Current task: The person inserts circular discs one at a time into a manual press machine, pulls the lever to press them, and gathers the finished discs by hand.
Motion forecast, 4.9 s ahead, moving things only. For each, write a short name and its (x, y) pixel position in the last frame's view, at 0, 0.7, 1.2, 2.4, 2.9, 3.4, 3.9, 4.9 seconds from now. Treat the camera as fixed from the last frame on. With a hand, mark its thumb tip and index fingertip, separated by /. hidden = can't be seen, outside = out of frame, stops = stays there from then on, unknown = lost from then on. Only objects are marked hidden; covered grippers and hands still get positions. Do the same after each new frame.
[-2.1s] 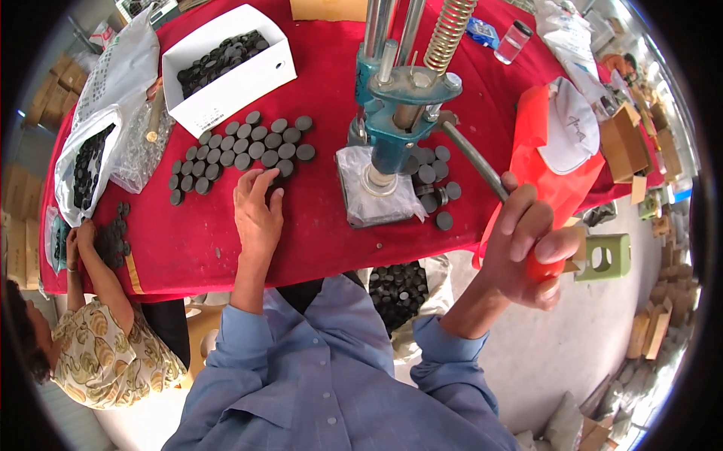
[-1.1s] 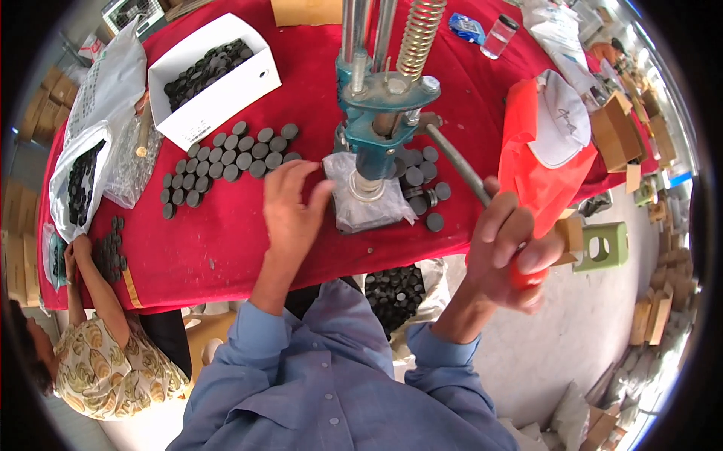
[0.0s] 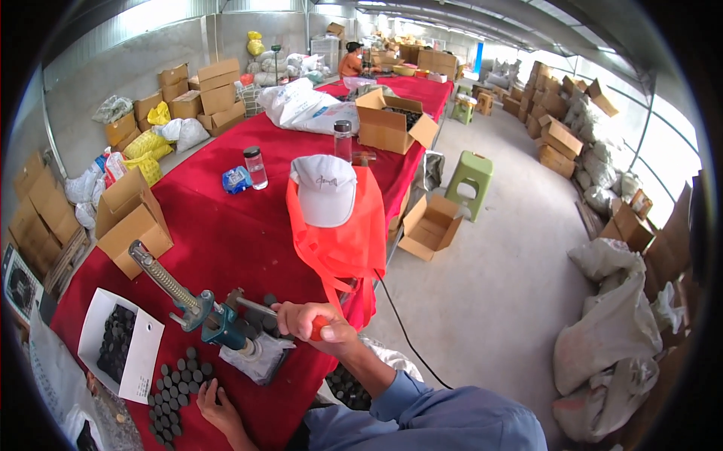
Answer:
metal press lever with red knob: (271, 312) (277, 317) (280, 309) (274, 316) (250, 303) (265, 308) (264, 309) (276, 313)
dark grey disc: hidden (223, 392) (232, 376) hidden hidden hidden hidden hidden
dark grey disc: (207, 369) (207, 369) (207, 369) (208, 369) (236, 364) hidden hidden hidden
dark grey disc: (197, 375) (197, 375) (197, 375) (197, 375) (197, 375) (197, 375) (213, 378) hidden
left hand: (218, 393)/(212, 382) (229, 393)/(214, 384) (242, 379)/(223, 372) (217, 373)/(206, 363) (249, 367)/(221, 356) (242, 358)/(220, 350) (223, 380)/(209, 371) (207, 370)/(194, 359)
right hand: (327, 335)/(307, 337) (335, 333)/(312, 336) (348, 319)/(328, 322) (337, 329)/(320, 330) (307, 288)/(279, 295) (330, 312)/(307, 314) (331, 316)/(307, 315) (343, 331)/(328, 330)

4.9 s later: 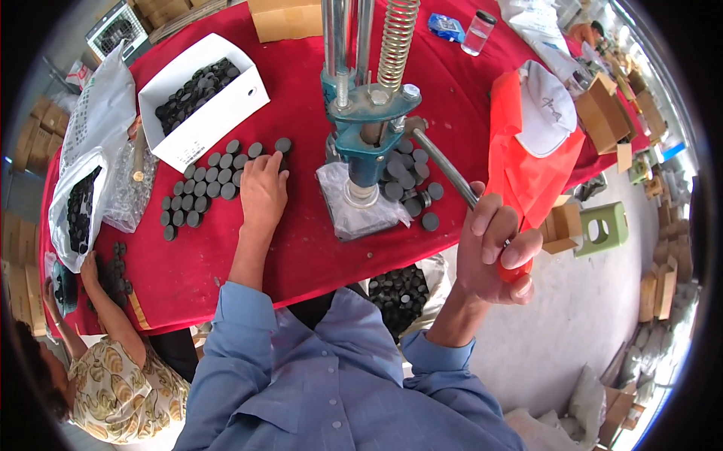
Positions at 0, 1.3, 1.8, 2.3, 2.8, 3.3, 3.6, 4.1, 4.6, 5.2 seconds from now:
metal press lever with red knob: (467, 192) (475, 158) (476, 183) (473, 144) (466, 190) (480, 127) (480, 119) (477, 136) (463, 187) (476, 140)
dark grey disc: (282, 144) (282, 144) (310, 171) hidden hidden hidden hidden hidden hidden hidden
dark grey disc: hidden hidden (254, 184) (254, 184) (262, 193) (271, 202) (346, 199) hidden hidden hidden
dark grey disc: hidden (256, 166) (256, 166) (256, 166) (256, 166) (256, 166) (256, 166) (256, 166) (293, 181) (347, 204)
left hand: (283, 173)/(278, 154) (324, 169)/(312, 147) (317, 180)/(308, 154) (374, 202)/(346, 165) (267, 191)/(264, 173) (274, 204)/(273, 186) (351, 208)/(329, 171) (371, 201)/(344, 165) (264, 175)/(258, 154) (362, 215)/(338, 171)
right hand: (527, 287)/(507, 267) (577, 238)/(537, 215) (551, 281)/(523, 247) (588, 212)/(541, 177) (530, 290)/(509, 270) (589, 129)/(531, 110) (592, 105)/(528, 89) (593, 182)/(540, 151) (527, 290)/(508, 268) (585, 192)/(537, 155)

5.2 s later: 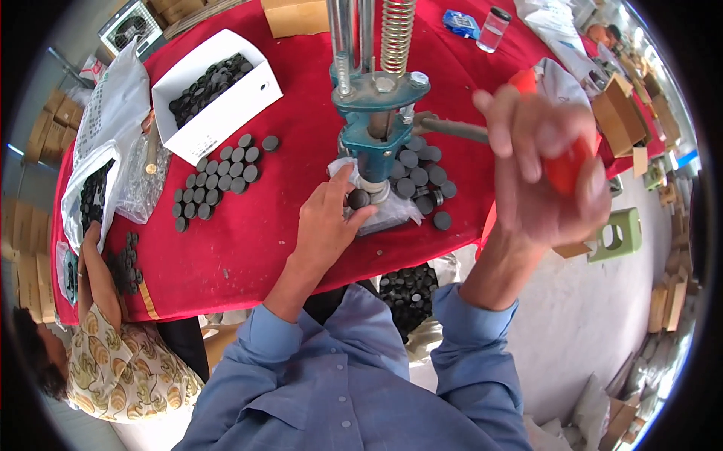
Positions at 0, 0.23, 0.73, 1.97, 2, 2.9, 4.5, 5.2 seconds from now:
metal press lever with red knob: (486, 134) (489, 120) (484, 137) (480, 178) (480, 174) (488, 142) (474, 184) (473, 184)
dark grey disc: (270, 143) (270, 143) (270, 143) (284, 162) (287, 166) hidden hidden hidden
cluster of dark grey discs: (216, 178) (216, 178) (216, 178) (216, 178) (216, 178) (216, 178) (260, 184) (269, 180)
left hand: (374, 212)/(349, 166) (380, 206)/(354, 161) (374, 201)/(347, 164) (289, 163)/(288, 147) (294, 166)/(294, 150) (376, 204)/(355, 167) (262, 139)/(257, 124) (227, 207)/(220, 187)
right hand: (600, 193)/(550, 151) (615, 127)/(549, 104) (604, 216)/(549, 176) (558, 289)/(530, 256) (566, 282)/(536, 249) (602, 231)/(557, 200) (537, 297)/(525, 278) (536, 298)/(525, 277)

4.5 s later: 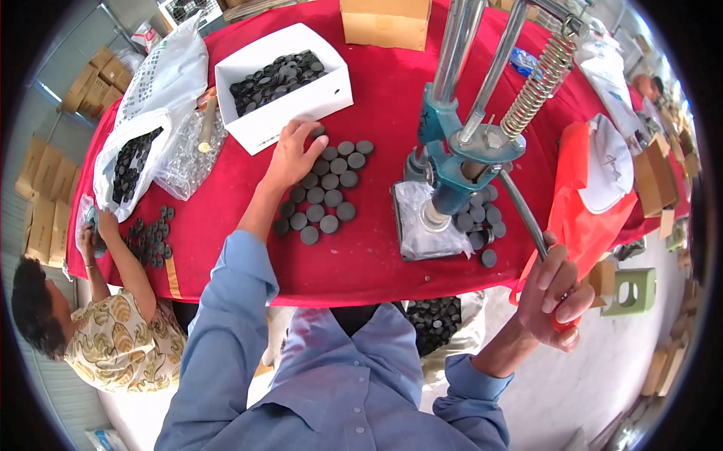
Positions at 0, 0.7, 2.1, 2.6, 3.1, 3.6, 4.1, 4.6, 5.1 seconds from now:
metal press lever with red knob: (533, 231) (533, 231) (565, 210) (545, 229) (541, 234) (565, 194) (560, 203) (539, 234) (561, 191)
cluster of dark grey discs: (322, 189) (340, 189) stops
dark grey disc: hidden (352, 220) (417, 211) hidden hidden hidden hidden hidden hidden
dark grey disc: hidden (340, 223) (340, 223) (346, 225) (352, 228) (406, 212) hidden hidden hidden
dark grey disc: hidden (369, 196) (369, 196) (369, 196) (369, 196) (369, 196) (369, 196) (372, 206) (423, 212)
left hand: (325, 143)/(321, 127) (279, 204)/(275, 182) (433, 227)/(412, 185) (408, 223)/(397, 196) (356, 238)/(355, 211) (415, 226)/(397, 179) (441, 228)/(420, 181) (374, 213)/(376, 196) (432, 225)/(420, 187)
right hand: (568, 339)/(560, 321) (567, 340)/(560, 320) (632, 278)/(605, 237) (588, 330)/(574, 300) (576, 335)/(566, 302) (649, 236)/(613, 202) (637, 286)/(609, 244) (574, 338)/(563, 313) (646, 238)/(612, 195)

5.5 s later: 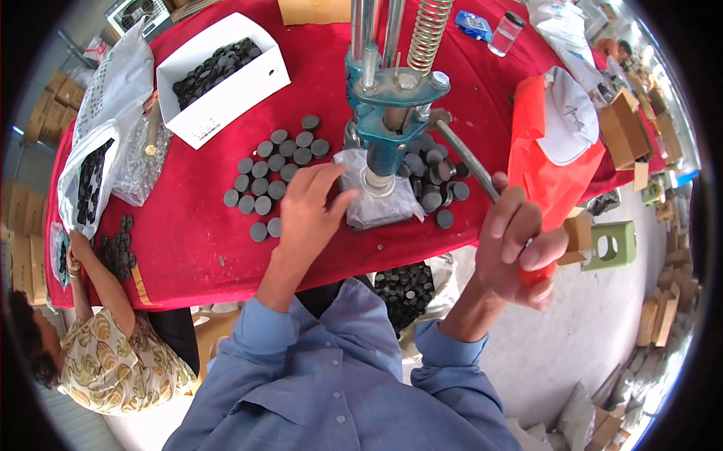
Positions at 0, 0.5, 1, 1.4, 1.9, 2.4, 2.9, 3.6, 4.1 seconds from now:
metal press lever with red knob: (486, 185) (495, 170) (499, 122) (485, 180) (501, 157) (498, 149) (485, 184) (495, 149) (491, 186)
dark grey disc: (275, 227) (295, 226) hidden hidden hidden hidden hidden hidden hidden
dark grey disc: (259, 231) (259, 231) (259, 231) (285, 224) (318, 215) hidden hidden hidden hidden
dark grey disc: (302, 156) (302, 156) (302, 156) (302, 156) (302, 156) (302, 156) (302, 156) (302, 156) (308, 176)
left hand: (353, 196)/(338, 166) (311, 229)/(295, 197) (389, 192)/(361, 148) (299, 216)/(287, 197) (322, 223)/(302, 192) (385, 194)/(362, 152) (323, 168)/(327, 145) (372, 193)/(357, 154) (311, 180)/(313, 159)
right hand: (546, 299)/(527, 266) (572, 267)/(545, 228) (620, 159)/(560, 119) (551, 302)/(529, 268) (595, 237)/(557, 193) (601, 230)/(558, 182) (540, 295)/(521, 258) (599, 231)/(555, 189) (545, 293)/(525, 257)

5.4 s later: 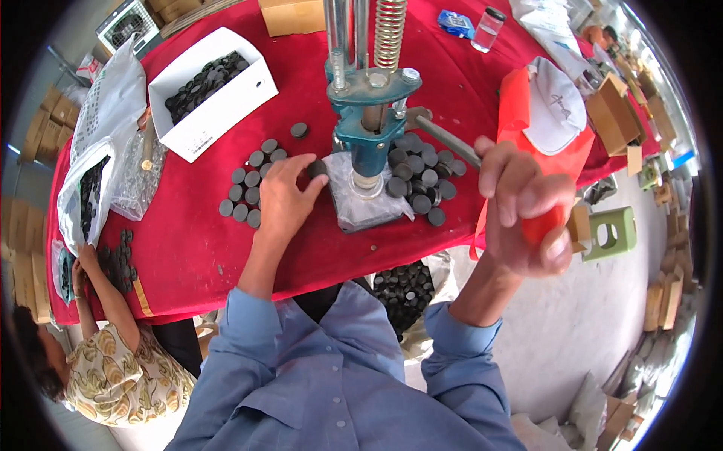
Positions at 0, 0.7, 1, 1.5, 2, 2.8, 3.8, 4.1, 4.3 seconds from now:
metal press lever with red knob: (476, 159) (473, 164) (472, 164) (470, 163) (473, 156) (472, 124) (470, 167) (476, 120) (473, 116)
dark grey disc: (299, 130) (299, 130) (298, 130) (328, 198) (339, 204) (353, 185) hidden hidden hidden
dark grey disc: hidden (283, 200) (283, 200) (283, 200) (283, 200) (283, 200) (286, 210) (345, 191) (354, 181)
left hand: (322, 180)/(314, 159) (357, 190)/(335, 154) (298, 133)/(293, 118) (334, 201)/(338, 178) (344, 209)/(346, 183) (369, 198)/(342, 162) (291, 218)/(283, 191) (351, 205)/(329, 161) (367, 194)/(343, 153)
right hand: (558, 248)/(524, 206) (553, 277)/(526, 226) (552, 279)/(526, 235) (552, 275)/(525, 235) (560, 265)/(528, 211) (591, 172)/(534, 128) (544, 275)/(517, 231) (588, 142)/(528, 102) (591, 131)/(527, 90)

